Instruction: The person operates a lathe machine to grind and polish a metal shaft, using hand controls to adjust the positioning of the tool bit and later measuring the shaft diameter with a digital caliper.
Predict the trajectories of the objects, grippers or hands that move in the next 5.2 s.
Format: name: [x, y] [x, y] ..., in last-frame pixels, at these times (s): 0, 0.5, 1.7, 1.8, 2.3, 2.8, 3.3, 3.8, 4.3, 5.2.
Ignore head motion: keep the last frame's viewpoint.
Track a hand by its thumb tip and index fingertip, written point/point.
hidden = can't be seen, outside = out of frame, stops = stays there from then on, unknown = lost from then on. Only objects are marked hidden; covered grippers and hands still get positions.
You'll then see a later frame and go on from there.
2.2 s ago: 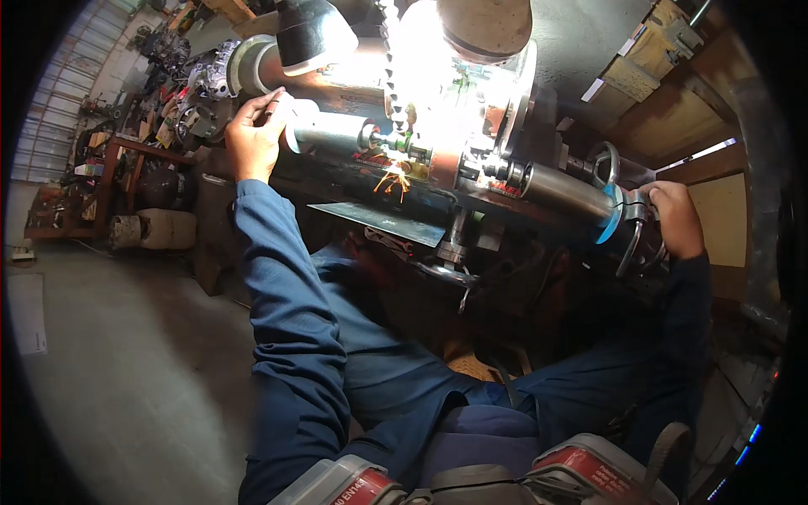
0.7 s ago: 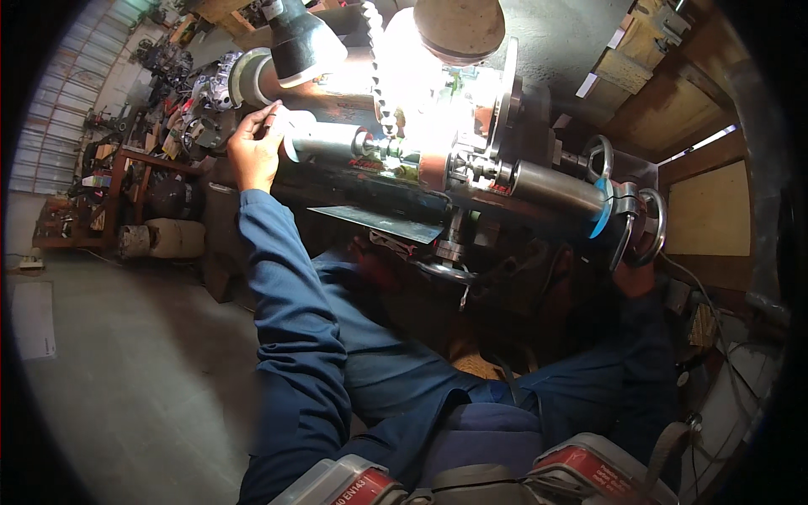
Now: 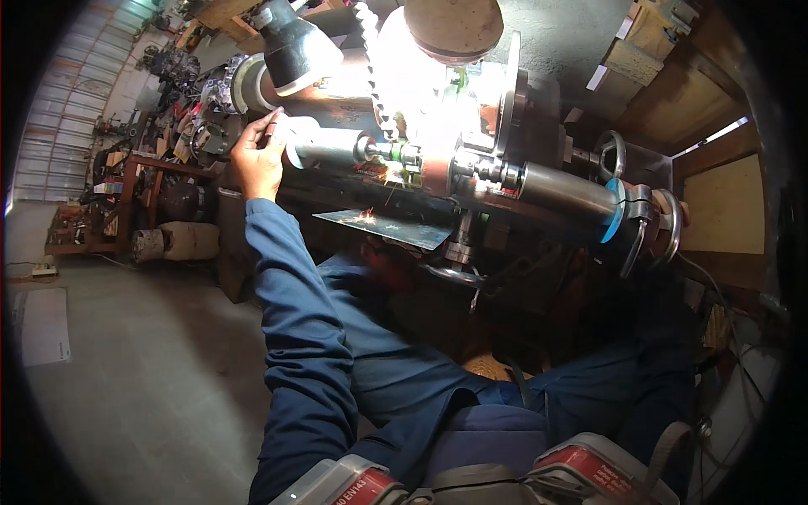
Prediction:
chrome spindle handwheel: [664, 229] [661, 230] [680, 229] [677, 228] [671, 228] [689, 221] [690, 224] [677, 227] [673, 229] [684, 224]
pivoting work holder with steel tailstock cylinder: [326, 146] [326, 144] [344, 134] [342, 136] [342, 136] [343, 134] [346, 132] [340, 138] [334, 141] [325, 150]
left hand: [280, 125]/[277, 113] [281, 123]/[278, 110] [301, 115]/[291, 104] [300, 115]/[291, 105] [298, 111]/[290, 103] [298, 110]/[290, 103] [301, 110]/[293, 100] [289, 114]/[287, 109] [282, 115]/[282, 114] [276, 114]/[277, 125]
right hand: [626, 207]/[636, 181] [629, 250]/[642, 214] [673, 178]/[668, 193] [674, 177]/[667, 191] [689, 204]/[681, 186] [672, 266]/[686, 245] [656, 247]/[676, 220] [661, 258]/[689, 226] [689, 196]/[685, 176] [672, 184]/[668, 196]

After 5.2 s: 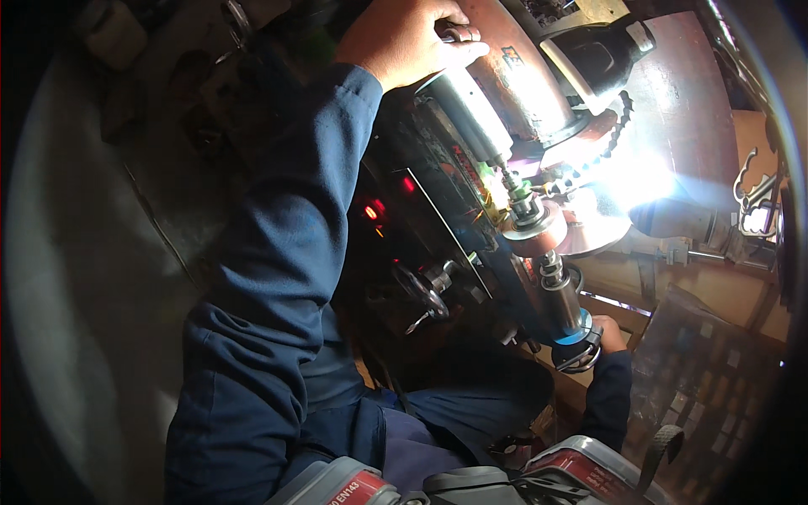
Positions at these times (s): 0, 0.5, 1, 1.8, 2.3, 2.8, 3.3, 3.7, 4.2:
pivoting work holder with steel tailstock cylinder: [471, 114] [478, 118] [477, 119] [474, 113] [471, 109] [459, 102] [453, 101] [447, 98] [434, 90]
left hand: [484, 35]/[455, 34] [485, 37]/[461, 35] [482, 36]/[460, 31] [485, 43]/[467, 34] [475, 41]/[469, 32] [465, 39]/[463, 27] [451, 37]/[452, 22] [447, 39]/[453, 18] [438, 28]/[441, 13]
right hand: [587, 325]/[579, 329] [589, 330]/[581, 333] [598, 329]/[587, 327] [595, 359]/[601, 345] [579, 366]/[598, 359] [555, 363]/[574, 365] [545, 349]/[556, 351] [544, 342]/[563, 343] [543, 340]/[569, 341]

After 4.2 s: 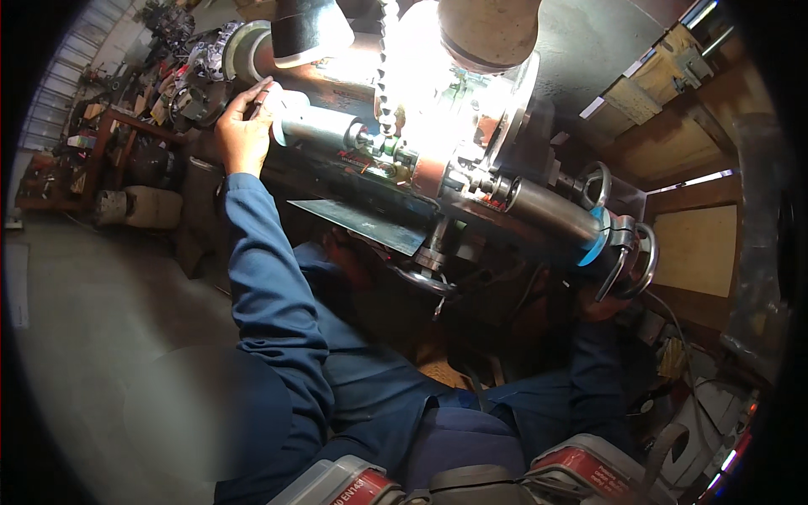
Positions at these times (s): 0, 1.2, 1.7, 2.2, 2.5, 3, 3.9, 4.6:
pivoting work holder with steel tailstock cylinder: [316, 126] [311, 127] [309, 127] [312, 126] [310, 126] [308, 126] [302, 129] [300, 130]
right hand: [596, 266]/[630, 250] [649, 230]/[650, 220] [638, 218]/[633, 226] [631, 236]/[632, 237] [635, 220]/[630, 225] [599, 275]/[644, 288] [656, 247]/[655, 222] [650, 265]/[653, 238]

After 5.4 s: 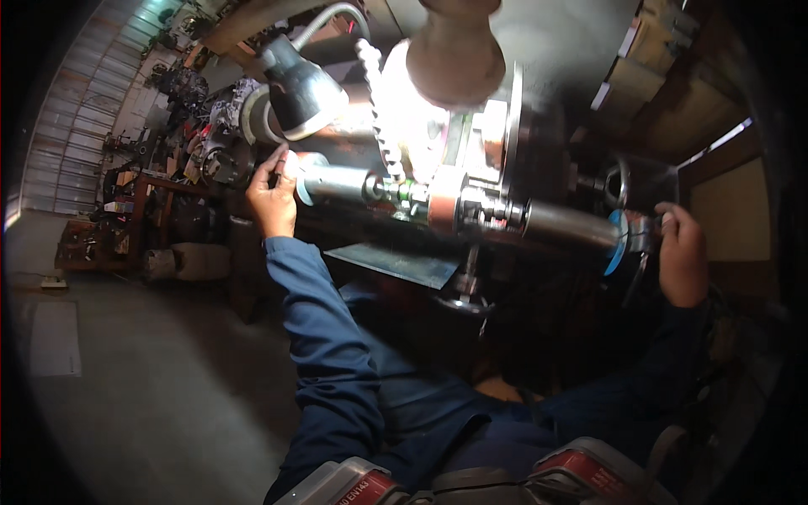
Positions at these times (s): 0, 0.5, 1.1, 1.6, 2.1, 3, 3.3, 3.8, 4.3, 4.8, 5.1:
chrome spindle handwheel: [659, 246] [671, 252] [668, 239] [670, 256] [674, 251] [676, 244] [679, 251] [679, 245] stops
pivoting work holder with steel tailstock cylinder: [336, 183] [354, 169] stops
left hand: [299, 155]/[291, 146] [311, 149]/[300, 138] [313, 152]/[299, 142] [313, 152]/[299, 140] [312, 148]/[300, 138] [312, 146]/[300, 137] [311, 146]/[301, 135] [311, 145]/[300, 136] [310, 147]/[299, 136] [308, 150]/[297, 139] [310, 143]/[303, 140]
right hand: [673, 213]/[664, 210] [657, 205]/[659, 204] [679, 204]/[673, 206] [689, 242]/[688, 221] [672, 275]/[696, 250] [686, 217]/[685, 208] [683, 249]/[694, 221] [661, 270]/[690, 257] [647, 266]/[674, 256] [651, 262]/[671, 248] [669, 235]/[676, 220]

